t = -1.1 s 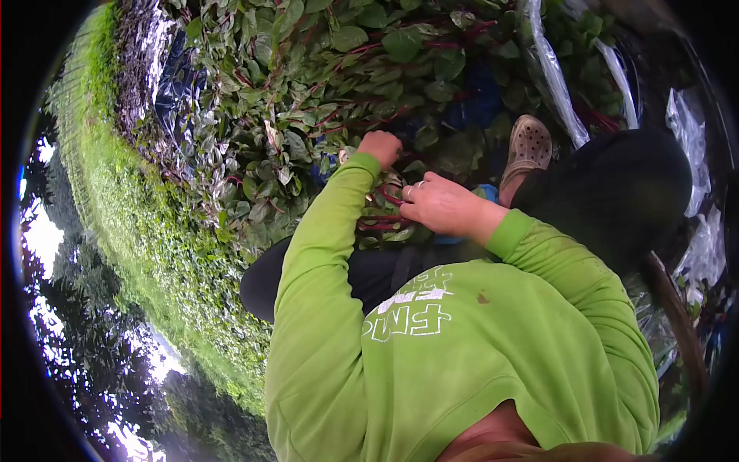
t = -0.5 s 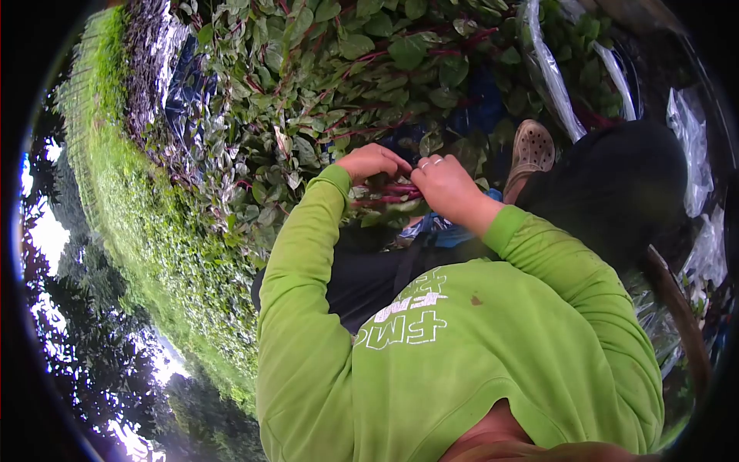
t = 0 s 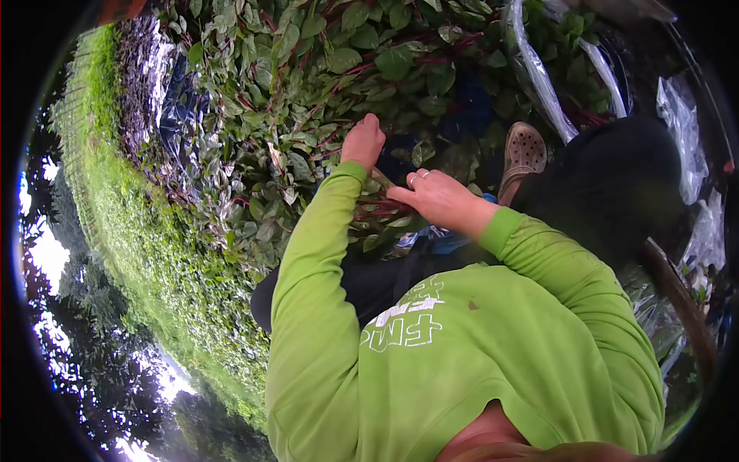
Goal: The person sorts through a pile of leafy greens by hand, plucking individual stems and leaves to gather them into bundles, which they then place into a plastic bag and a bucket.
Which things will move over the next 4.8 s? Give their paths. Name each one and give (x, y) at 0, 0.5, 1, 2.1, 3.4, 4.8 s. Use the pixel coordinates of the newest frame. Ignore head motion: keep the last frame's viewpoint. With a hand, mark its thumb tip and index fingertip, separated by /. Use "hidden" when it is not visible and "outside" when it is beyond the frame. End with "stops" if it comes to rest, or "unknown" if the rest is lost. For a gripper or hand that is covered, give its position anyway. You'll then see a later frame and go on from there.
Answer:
bunch of red-stemmed greens: (382, 213) (387, 211) (381, 212) (412, 181) (396, 187) (388, 200)
leafy red-stemmed sprig: hidden hidden hidden (421, 143) (292, 56) (376, 121)
left hand: (378, 132)/(374, 125) (396, 147)/(395, 138) (357, 126)/(356, 118) (427, 155)/(434, 148) (223, 33)/(217, 50) (371, 123)/(385, 104)
right hand: (415, 202)/(406, 195) (414, 190)/(409, 182) (418, 195)/(414, 189) (446, 162)/(447, 153) (439, 177)/(437, 170) (424, 180)/(422, 171)

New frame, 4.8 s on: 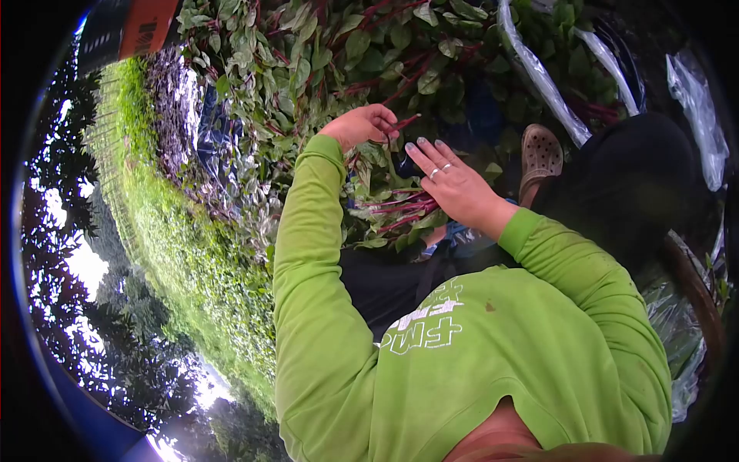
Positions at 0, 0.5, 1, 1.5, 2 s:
leafy red-stemmed sprig: (389, 139) (415, 160) (412, 164) (410, 153) (403, 163)
left hand: (384, 141)/(396, 122) (413, 172)/(408, 113) (408, 164)/(416, 133) (404, 163)/(403, 157) (391, 152)/(377, 145)

